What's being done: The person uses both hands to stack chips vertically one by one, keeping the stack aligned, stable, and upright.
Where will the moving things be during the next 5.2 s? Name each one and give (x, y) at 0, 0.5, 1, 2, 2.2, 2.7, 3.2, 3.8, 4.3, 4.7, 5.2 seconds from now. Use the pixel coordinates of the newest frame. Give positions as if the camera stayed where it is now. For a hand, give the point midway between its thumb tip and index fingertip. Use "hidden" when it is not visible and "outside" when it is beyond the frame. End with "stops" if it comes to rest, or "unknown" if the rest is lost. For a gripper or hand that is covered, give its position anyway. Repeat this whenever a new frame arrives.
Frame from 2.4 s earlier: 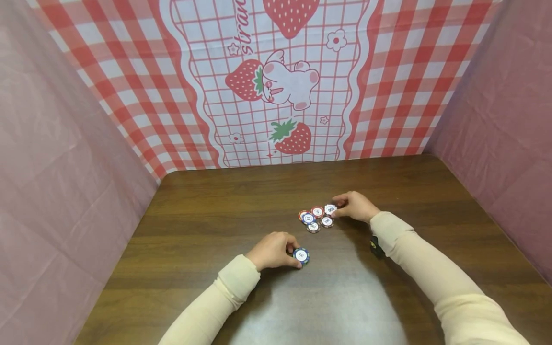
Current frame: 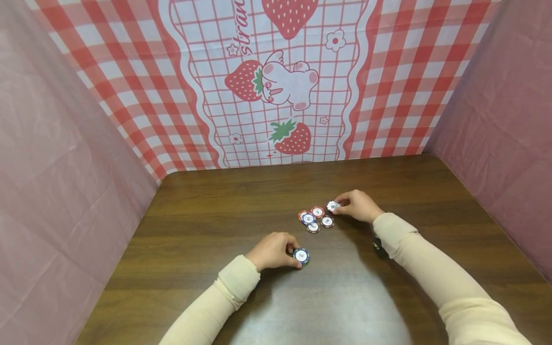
white poker chip: (333, 206) (330, 203) (325, 208) (307, 237) (307, 241) (305, 248) (304, 253) stops
right hand: (339, 208) (336, 204) (331, 208) (313, 237) (312, 240) (311, 247) (310, 253) stops

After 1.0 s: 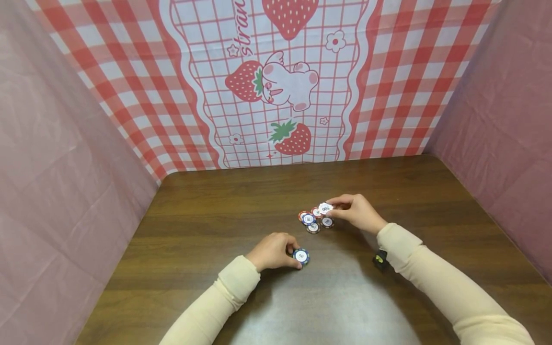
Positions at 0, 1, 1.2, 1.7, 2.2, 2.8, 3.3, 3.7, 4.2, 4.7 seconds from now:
white poker chip: (325, 208) (307, 237) (307, 241) (305, 248) (304, 253) stops
right hand: (331, 209) (313, 237) (312, 240) (311, 247) (310, 253) (309, 255) (308, 256) (308, 256) (308, 256) (310, 242)

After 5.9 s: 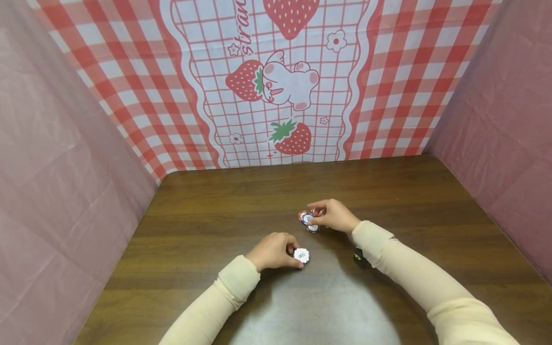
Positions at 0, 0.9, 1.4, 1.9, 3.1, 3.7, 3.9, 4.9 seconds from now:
purple-blue poker chip: (308, 218) (308, 219) (308, 219) (308, 219) (314, 214) (316, 217) (316, 221) (308, 244)
right hand: (312, 214) (312, 220) (312, 220) (313, 220) (319, 215) (322, 216) (322, 222) (314, 244)

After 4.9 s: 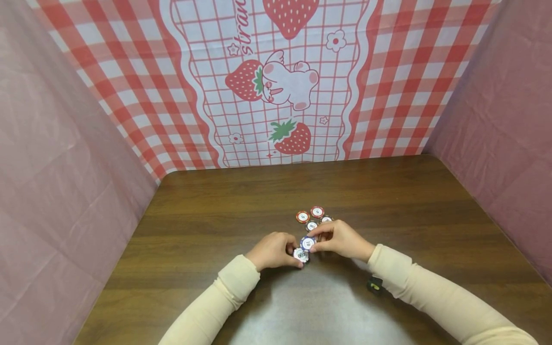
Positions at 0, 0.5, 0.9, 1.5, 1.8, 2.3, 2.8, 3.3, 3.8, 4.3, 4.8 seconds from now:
purple-blue poker chip: (308, 243) (305, 251) (303, 252) stops
right hand: (313, 243) (310, 251) (309, 253) (307, 254) (306, 254) (307, 255) (314, 237) (328, 220) (333, 216) (333, 218) (331, 220)

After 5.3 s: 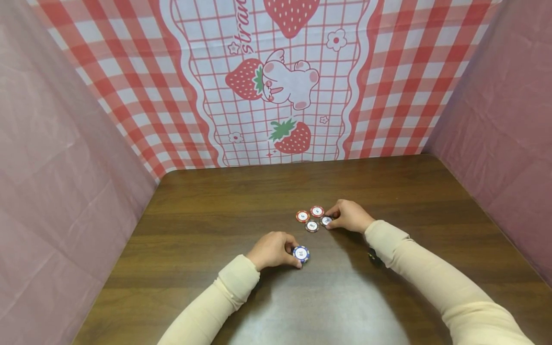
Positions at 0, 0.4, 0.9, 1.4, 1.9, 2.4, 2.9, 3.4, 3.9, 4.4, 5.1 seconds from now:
black poker chip: (327, 221) (327, 221) (327, 211) (325, 209) (320, 219) (312, 231) (309, 240) (306, 246) (304, 250) (303, 251) (300, 252)
right hand: (330, 221) (330, 222) (331, 213) (330, 210) (326, 219) (318, 231) (314, 239) (310, 246) (309, 250) stops

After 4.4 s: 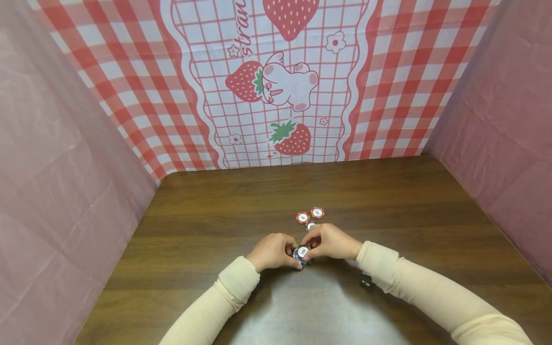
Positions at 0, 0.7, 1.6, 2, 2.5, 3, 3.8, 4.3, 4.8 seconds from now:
right hand: (307, 252) (305, 254) (311, 237) (322, 217) (329, 210) (327, 210) (321, 213) stops

